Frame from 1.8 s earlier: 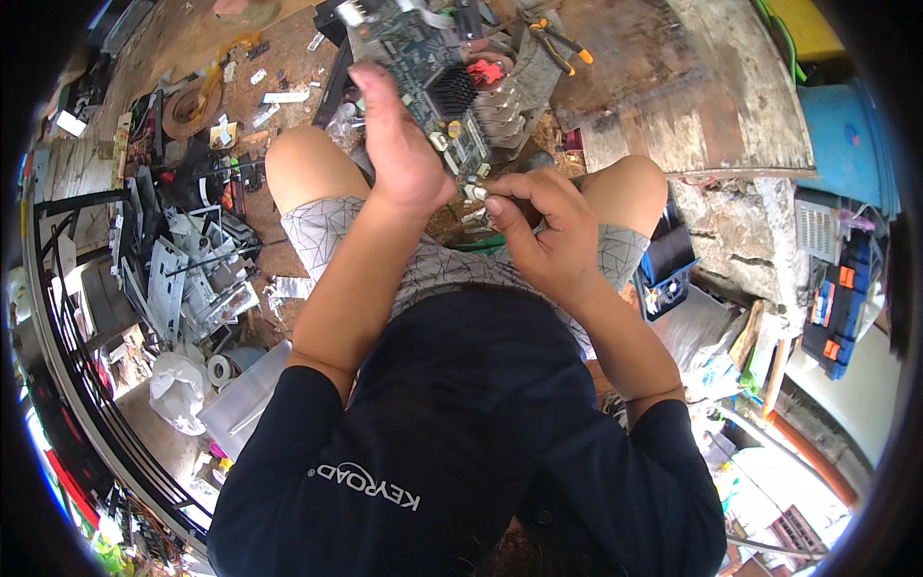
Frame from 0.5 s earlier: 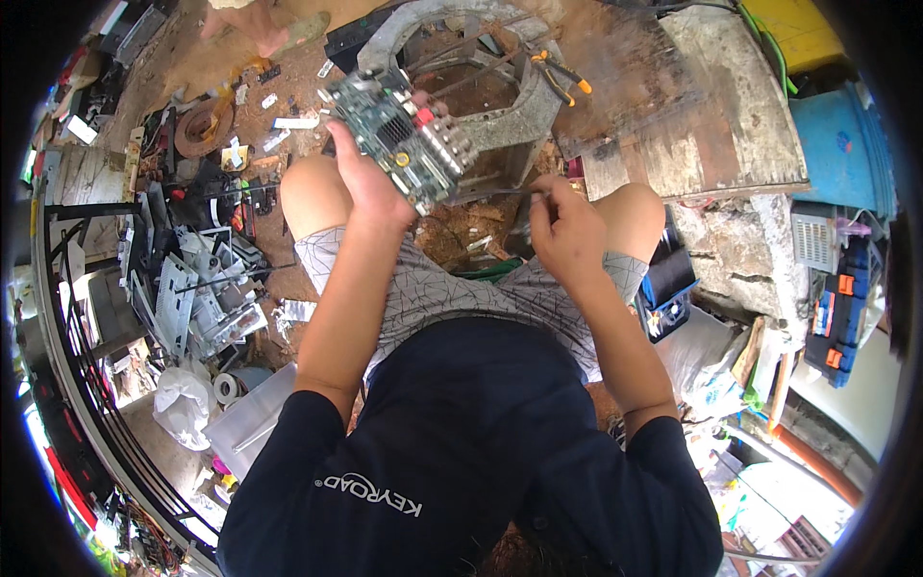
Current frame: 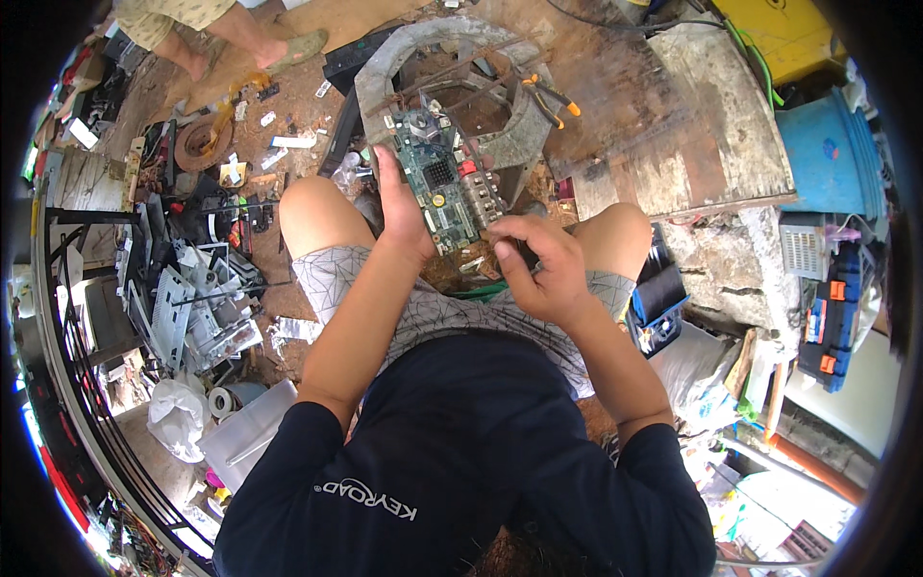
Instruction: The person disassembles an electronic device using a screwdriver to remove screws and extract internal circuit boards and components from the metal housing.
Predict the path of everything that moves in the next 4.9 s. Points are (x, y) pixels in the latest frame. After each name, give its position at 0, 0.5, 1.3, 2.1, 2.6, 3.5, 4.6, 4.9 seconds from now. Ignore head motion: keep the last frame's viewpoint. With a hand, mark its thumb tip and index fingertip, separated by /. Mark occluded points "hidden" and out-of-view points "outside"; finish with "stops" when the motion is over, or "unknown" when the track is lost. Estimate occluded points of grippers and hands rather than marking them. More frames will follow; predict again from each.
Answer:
green circuit board: (443, 176) (454, 194) (525, 201) (540, 413) (538, 406) hidden hidden hidden
metal recorder chassis with black front panel: (343, 130) (343, 130) (343, 130) (343, 130) (343, 130) (343, 130) (327, 118) (220, 103)
left hand: (371, 147)/(458, 130) (380, 150)/(470, 133) (481, 157)/(538, 172) (460, 223)/(449, 216) (459, 221)/(452, 214) (612, 454)/(645, 460) (301, 160)/(292, 139) (184, 156)/(177, 140)
right hand: (501, 246)/(500, 222) (506, 274)/(501, 234) (567, 225)/(555, 207) (553, 411)/(542, 417) (548, 417)/(544, 428) (583, 355)/(582, 350) (623, 330)/(621, 322) (664, 229)/(671, 220)

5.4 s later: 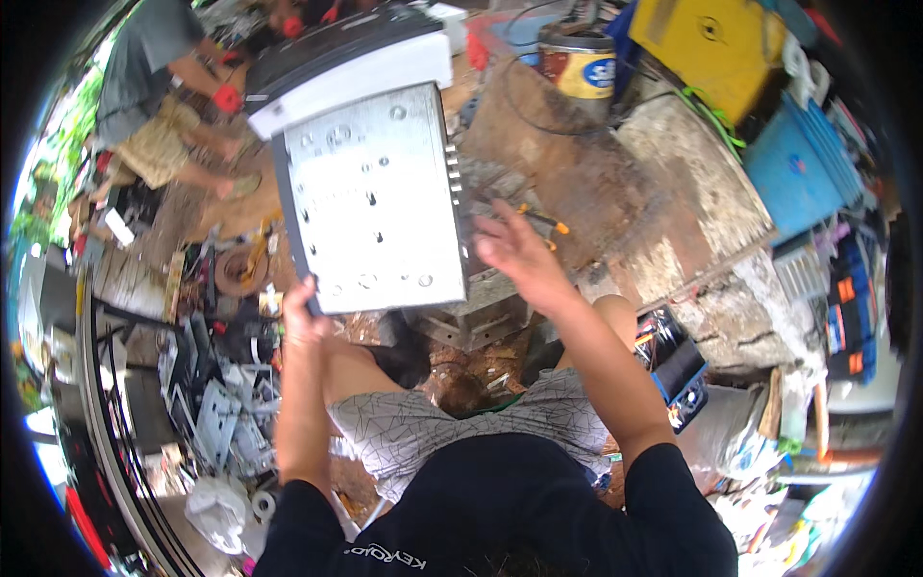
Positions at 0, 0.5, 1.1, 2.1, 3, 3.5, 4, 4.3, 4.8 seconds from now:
metal recorder chassis with black front panel: (372, 199) (468, 249) (459, 270) (437, 257) (433, 268) (495, 256) (496, 263) (497, 267) (510, 267)
black metal recorder cover: hidden hidden hidden (455, 273) (433, 265) (487, 255) (495, 264) (490, 266) (506, 267)
left hand: (308, 281)/(321, 256) (465, 260)/(424, 234) (473, 243)/(409, 226) (402, 194)/(401, 200) (370, 261)/(385, 248) (390, 283)/(404, 257) (449, 291)/(433, 288) (462, 264)/(426, 244) (455, 271)/(417, 247)
right hand: (480, 245)/(493, 209) (484, 279)/(507, 239) (474, 277)/(474, 258) (508, 282)/(514, 247) (527, 305)/(543, 293) (537, 274)/(553, 247) (525, 262)/(555, 249) (558, 319)/(581, 280) (574, 347)/(600, 299)

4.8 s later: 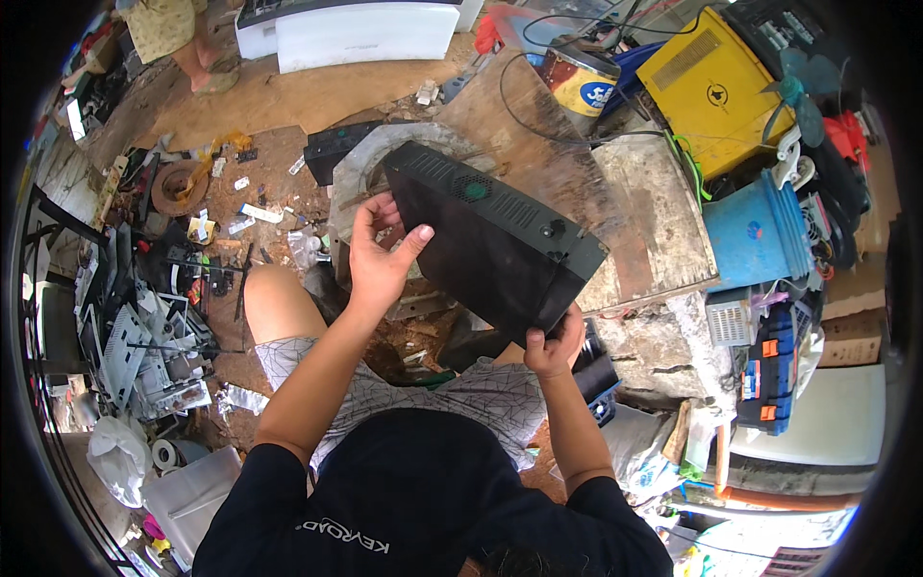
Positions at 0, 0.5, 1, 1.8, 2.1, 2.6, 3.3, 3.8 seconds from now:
metal recorder chassis with black front panel: (490, 238) (502, 262) (491, 279) (486, 193) (469, 196) (467, 191) (486, 212) (457, 226)
black metal recorder cover: (479, 238) (485, 259) (465, 279) (413, 245) (379, 244) (376, 248) (378, 254) (213, 205)
left hand: (428, 229)/(391, 196) (483, 296)/(507, 177) (462, 278)/(469, 205) (440, 160)/(419, 136) (394, 175)/(363, 156) (392, 190)/(380, 163) (389, 257)/(372, 214) (193, 258)/(154, 232)
right hand: (529, 330)/(557, 291) (516, 330)/(542, 293) (510, 330)/(535, 291) (518, 219)/(522, 215) (500, 208)/(511, 213) (488, 210)/(508, 209) (515, 248)/(533, 246) (493, 236)/(517, 222)

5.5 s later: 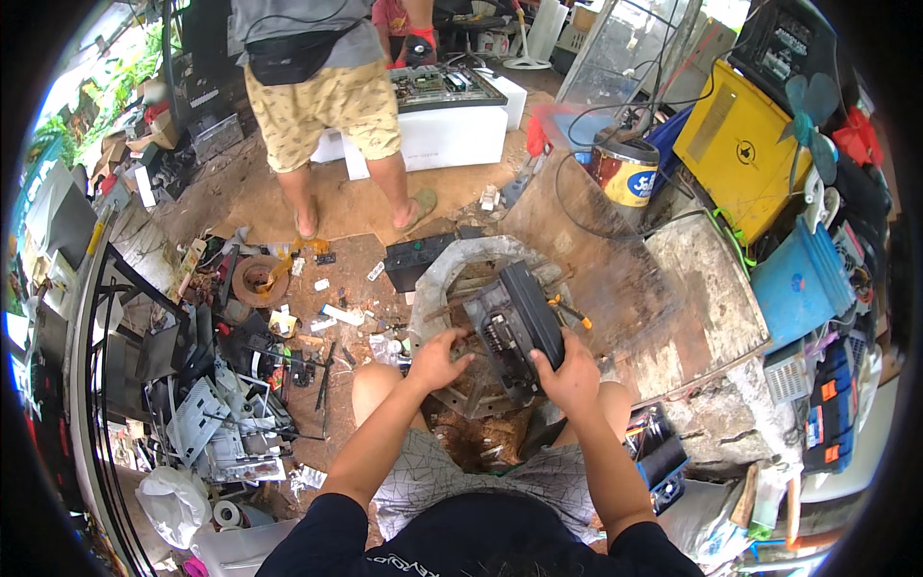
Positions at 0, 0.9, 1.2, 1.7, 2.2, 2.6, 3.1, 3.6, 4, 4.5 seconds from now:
left hand: (472, 357)/(463, 332) (489, 381)/(481, 362) stops

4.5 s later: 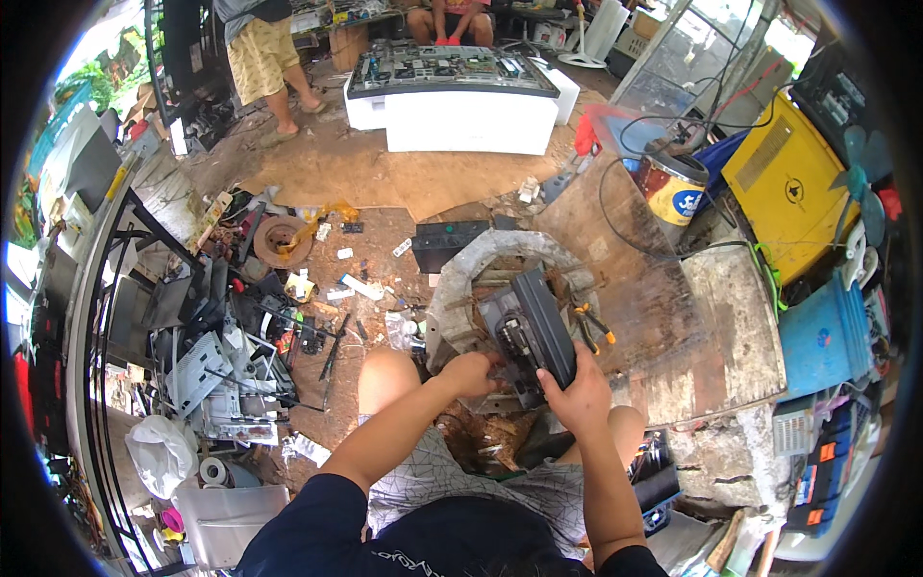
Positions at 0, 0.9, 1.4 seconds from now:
metal recorder chassis with black front panel: (529, 332) (537, 334) (564, 364)
left hand: (500, 384)/(499, 362) (493, 377)/(487, 358) (503, 365)/(510, 349)
right hand: (546, 373)/(577, 339) (560, 366)/(588, 339) (608, 397)/(611, 385)

